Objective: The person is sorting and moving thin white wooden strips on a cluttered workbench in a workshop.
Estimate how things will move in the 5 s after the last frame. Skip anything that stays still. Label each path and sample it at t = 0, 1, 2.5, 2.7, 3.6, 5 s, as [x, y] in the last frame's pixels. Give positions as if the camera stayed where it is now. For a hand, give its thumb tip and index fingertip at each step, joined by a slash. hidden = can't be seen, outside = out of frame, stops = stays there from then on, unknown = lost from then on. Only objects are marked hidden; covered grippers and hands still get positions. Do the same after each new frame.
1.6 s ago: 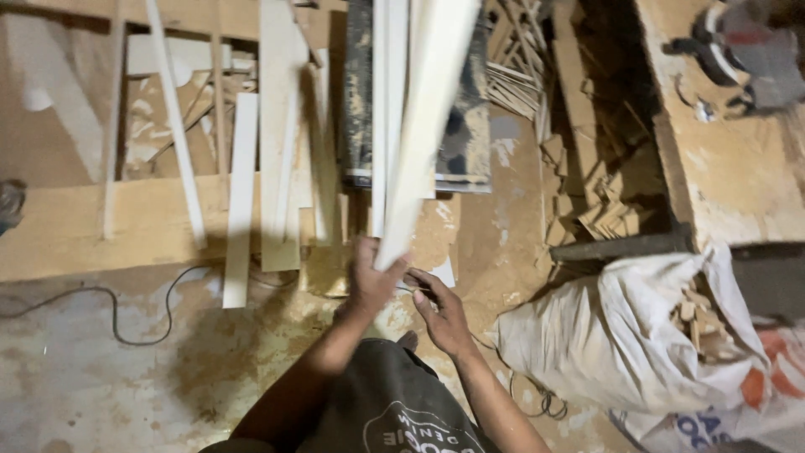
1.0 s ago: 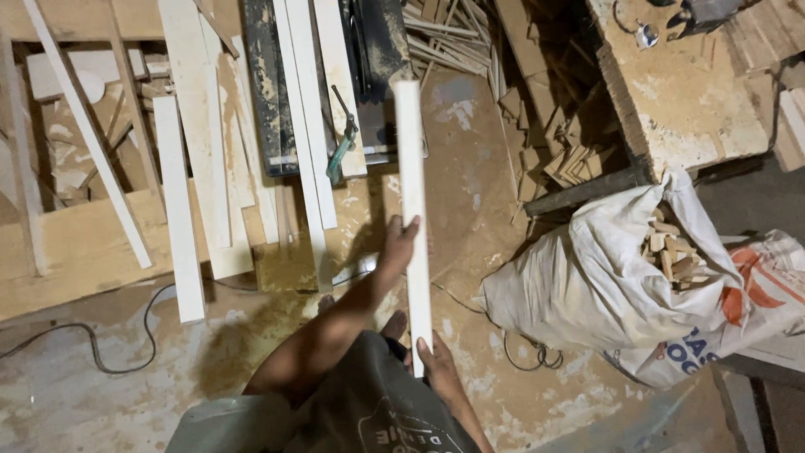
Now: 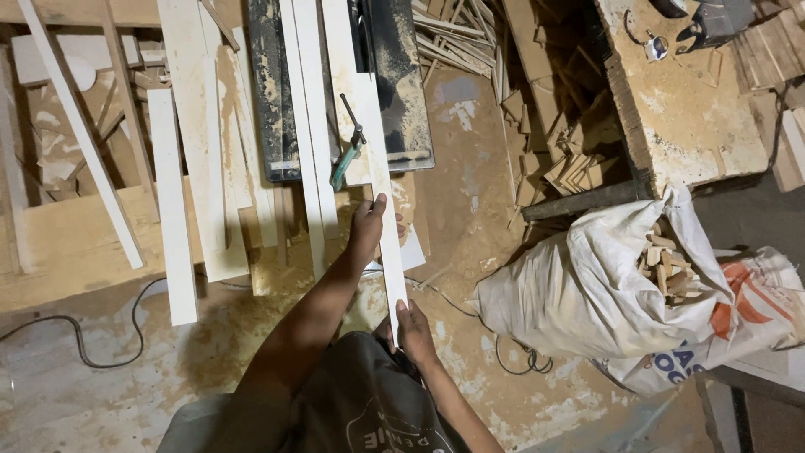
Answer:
white wooden strip: [384, 211] [373, 144] [364, 74] [364, 66] [538, 320] [382, 200]
left hand: [383, 194]/[387, 208] [380, 191]/[379, 211] [372, 175]/[374, 191] [372, 179]/[374, 194] [498, 265]/[501, 258] [381, 198]/[384, 222]
right hand: [402, 299]/[389, 311] [386, 228]/[376, 244] [383, 163]/[377, 185] [382, 166]/[378, 189] [498, 336]/[482, 318] [399, 288]/[386, 298]

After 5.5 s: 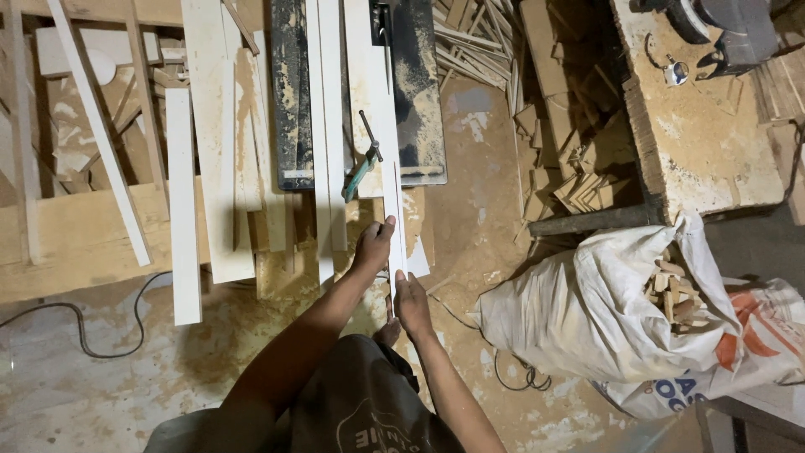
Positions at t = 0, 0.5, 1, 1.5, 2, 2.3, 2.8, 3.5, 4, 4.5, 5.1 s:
white wooden strip: [391, 180] [391, 158] [388, 135] [387, 112] [388, 88] [437, 86] [302, 83] [322, 113] stops
white wooden strip: [269, 145] [269, 145] [269, 145] [269, 145] [269, 145] [269, 145] [269, 145] [269, 145] [242, 134] [268, 140] [443, 241]
thin wooden offcut: hidden hidden hidden hidden hidden [450, 90] [504, 231] [376, 146] hidden hidden hidden
left hand: [394, 217]/[389, 241] [392, 194]/[388, 220] [394, 191]/[390, 216] [393, 187]/[395, 212] [392, 199]/[394, 212] [395, 230]/[396, 239] [299, 200]/[292, 187] [269, 224]/[265, 230] [244, 212]/[223, 215] [280, 277]/[285, 269] [442, 250]/[444, 249]
right hand: [400, 271]/[388, 286] [398, 246]/[388, 263] [396, 222]/[386, 241] [398, 198]/[389, 218] [402, 202]/[395, 221] [410, 237]/[398, 244] [482, 294]/[480, 299] [364, 216]/[389, 170] [408, 282]/[415, 269] [326, 291]/[328, 259] [430, 351]/[420, 329]

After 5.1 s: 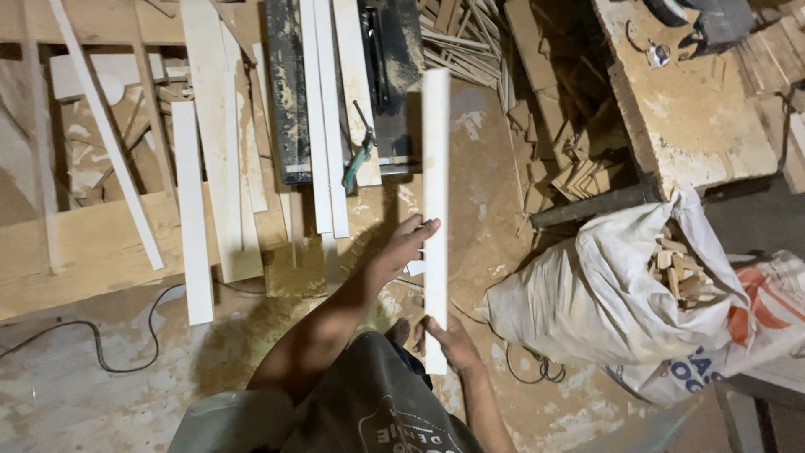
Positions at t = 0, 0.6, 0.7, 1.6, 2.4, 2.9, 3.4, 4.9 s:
white wooden strip: [435, 220] [395, 227] [395, 224] [387, 178] [382, 141] [377, 113] [373, 90] [429, 224]
left hand: [433, 224]/[436, 225] [397, 214]/[399, 224] [397, 211]/[398, 221] [404, 195]/[402, 217] [388, 183]/[389, 204] [385, 177]/[387, 199] [384, 176]/[384, 191] [438, 219]/[432, 230]
right hand: [428, 320]/[418, 303] [411, 309]/[404, 323] [410, 306]/[403, 319] [401, 257]/[389, 269] [393, 215]/[384, 230] [389, 186]/[381, 203] [388, 160]/[383, 180] [432, 332]/[427, 326]

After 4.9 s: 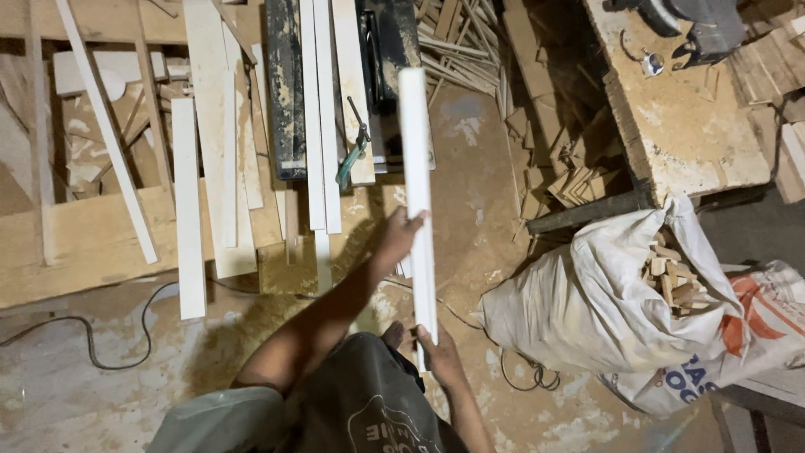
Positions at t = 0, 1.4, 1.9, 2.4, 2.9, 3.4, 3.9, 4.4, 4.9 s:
white wooden strip: [420, 220] [380, 167] [377, 138] [372, 107] [372, 89] [388, 68] [296, 87] [300, 105] [300, 105]
thin wooden offcut: hidden hidden hidden hidden [378, 85] [449, 68] [521, 164] [403, 75] hidden
left hand: [427, 214]/[422, 225] [383, 196]/[382, 219] [381, 179]/[381, 203] [380, 178]/[380, 193] [382, 183]/[383, 200] [358, 200]/[359, 205] [299, 169]/[288, 153] [266, 212]/[264, 218] [285, 206]/[278, 210]
right hand: [419, 327]/[415, 321] [392, 244]/[380, 251] [387, 210]/[377, 223] [382, 183]/[374, 195] [387, 178]/[380, 188] [421, 235]/[411, 231] [502, 211]/[505, 221] [415, 125]/[421, 100] [450, 240]/[452, 239]

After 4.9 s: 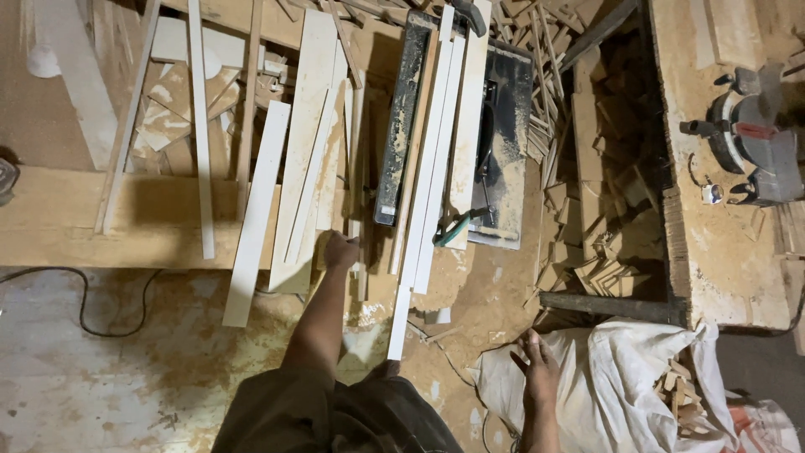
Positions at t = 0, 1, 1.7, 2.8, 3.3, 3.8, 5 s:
narrow white wooden strip: [356, 170] [680, 304] [482, 308] [485, 181] [503, 165] [592, 293] [474, 304]
left hand: [356, 239]/[345, 238] [531, 361]/[517, 361] [480, 293]/[475, 301] [462, 259]/[452, 269] [473, 267]/[465, 269] [568, 328]/[594, 331] [481, 271]/[462, 284]
right hand: [534, 336]/[529, 330] [537, 405]/[518, 404] [470, 409]/[457, 421] [477, 258]/[467, 272] [482, 263]/[470, 274] [550, 445]/[517, 409] [466, 411]/[451, 399]

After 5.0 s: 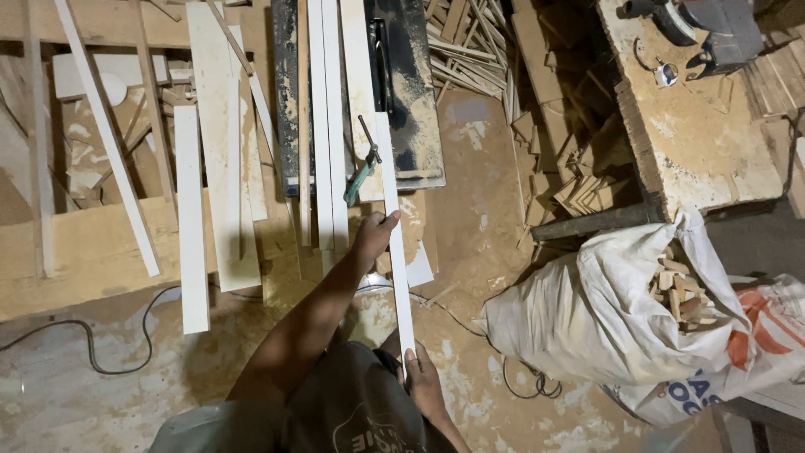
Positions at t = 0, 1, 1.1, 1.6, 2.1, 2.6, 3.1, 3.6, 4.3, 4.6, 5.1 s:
narrow white wooden strip: [396, 245] [381, 132] [382, 121] [395, 84] [262, 105] [303, 136] stops
thin white wooden slat: [265, 126] [265, 126] [265, 126] [265, 126] [265, 126] [265, 126] [271, 153] [242, 159] [265, 177] stops
thin white wooden slat: [234, 166] [234, 166] [234, 166] [234, 166] [234, 166] [234, 166] [234, 166] [234, 166] [203, 169] [193, 169] [119, 211]
wide white board: [219, 145] [219, 145] [219, 145] [219, 145] [219, 145] [219, 145] [219, 145] [219, 145] [216, 152] [208, 152] [206, 179]
left hand: [398, 212]/[383, 229] [390, 212]/[385, 222] [386, 206]/[382, 219] [389, 209]/[382, 212] [289, 195]/[272, 192] [285, 195]/[290, 185] [278, 224]/[296, 235] [241, 228]/[248, 233] [238, 251]/[197, 252] [247, 265]/[195, 252] [228, 298]/[238, 284]
right hand: [409, 349]/[398, 343] [391, 213]/[390, 211] [389, 202]/[390, 201] [395, 209]/[389, 216] [371, 281]/[363, 265] [394, 302]/[393, 295] [409, 326]/[417, 330] [399, 326]/[405, 328] [410, 341]/[418, 344] [402, 338]/[411, 337] [390, 334]/[396, 326]

